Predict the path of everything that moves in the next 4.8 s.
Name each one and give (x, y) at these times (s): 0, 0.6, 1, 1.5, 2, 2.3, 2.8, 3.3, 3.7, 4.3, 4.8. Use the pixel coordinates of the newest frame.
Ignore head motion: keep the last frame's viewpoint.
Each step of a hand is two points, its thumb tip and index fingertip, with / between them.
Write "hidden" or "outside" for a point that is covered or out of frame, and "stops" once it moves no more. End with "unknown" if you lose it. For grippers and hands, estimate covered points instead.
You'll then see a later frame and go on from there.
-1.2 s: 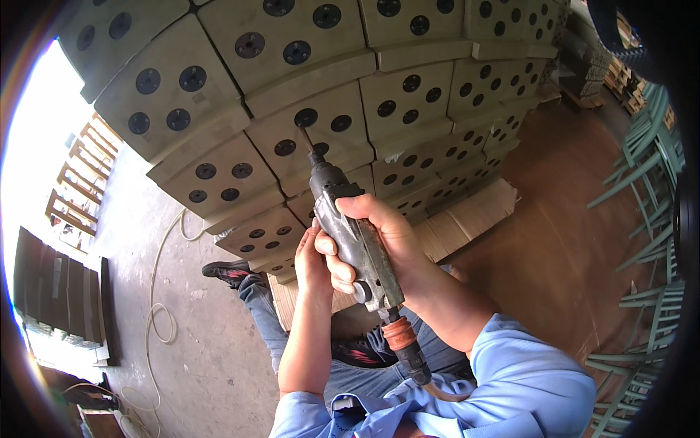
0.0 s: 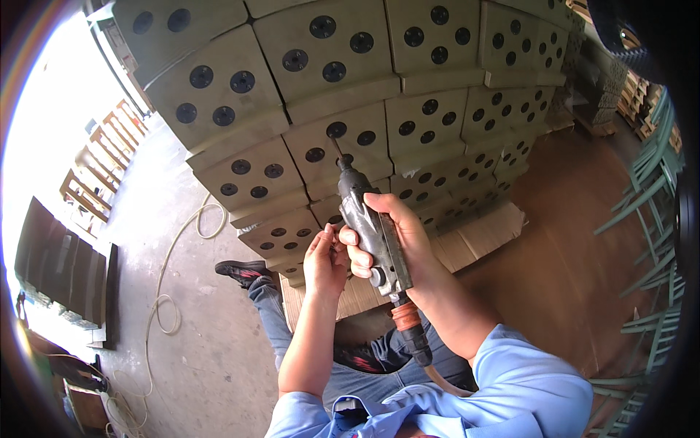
gray pneumatic screwdriver with air hose: (374, 239) (390, 297) (397, 301) (374, 281) (364, 268) (358, 263) (353, 255) (355, 250) (377, 304) (378, 293) (360, 269)
left hand: (326, 229)/(334, 231) (297, 195)/(308, 201) (303, 190)/(316, 195) (323, 169)/(339, 172) (324, 175)/(340, 178) (332, 238)/(343, 239) (341, 282)/(347, 277) (337, 273)/(339, 273) (298, 224)/(308, 222) (306, 188)/(317, 198) (313, 163)/(328, 166)
right hand: (375, 193)/(357, 221) (388, 285)/(372, 302) (402, 283)/(363, 295) (383, 253)/(356, 274) (368, 241)/(347, 260) (362, 237)/(340, 255) (355, 229)/(335, 246) (353, 225)/(335, 245) (372, 303)/(363, 298) (380, 288)/(362, 294) (366, 243)/(333, 257)

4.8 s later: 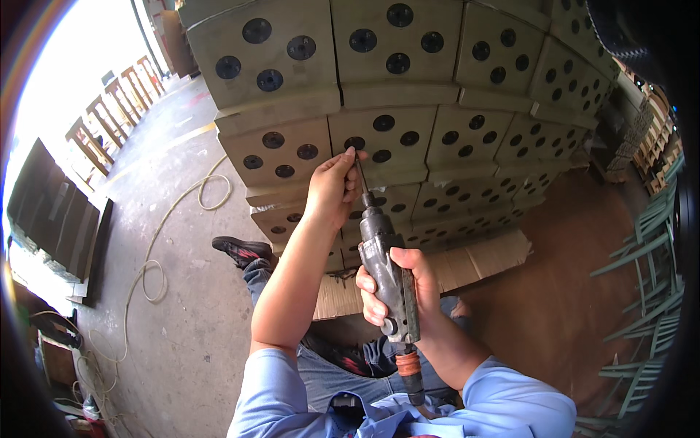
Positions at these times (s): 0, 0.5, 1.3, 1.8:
gray pneumatic screwdriver with air hose: (389, 273) (385, 261) (377, 252) (377, 336)
left hand: (350, 152)/(364, 159) (342, 229)/(351, 227) (338, 277)/(345, 276) (296, 222)/(304, 223)
right hand: (400, 246)/(362, 256) (387, 236)/(360, 248) (379, 225)/(354, 238) (370, 336)/(360, 322)

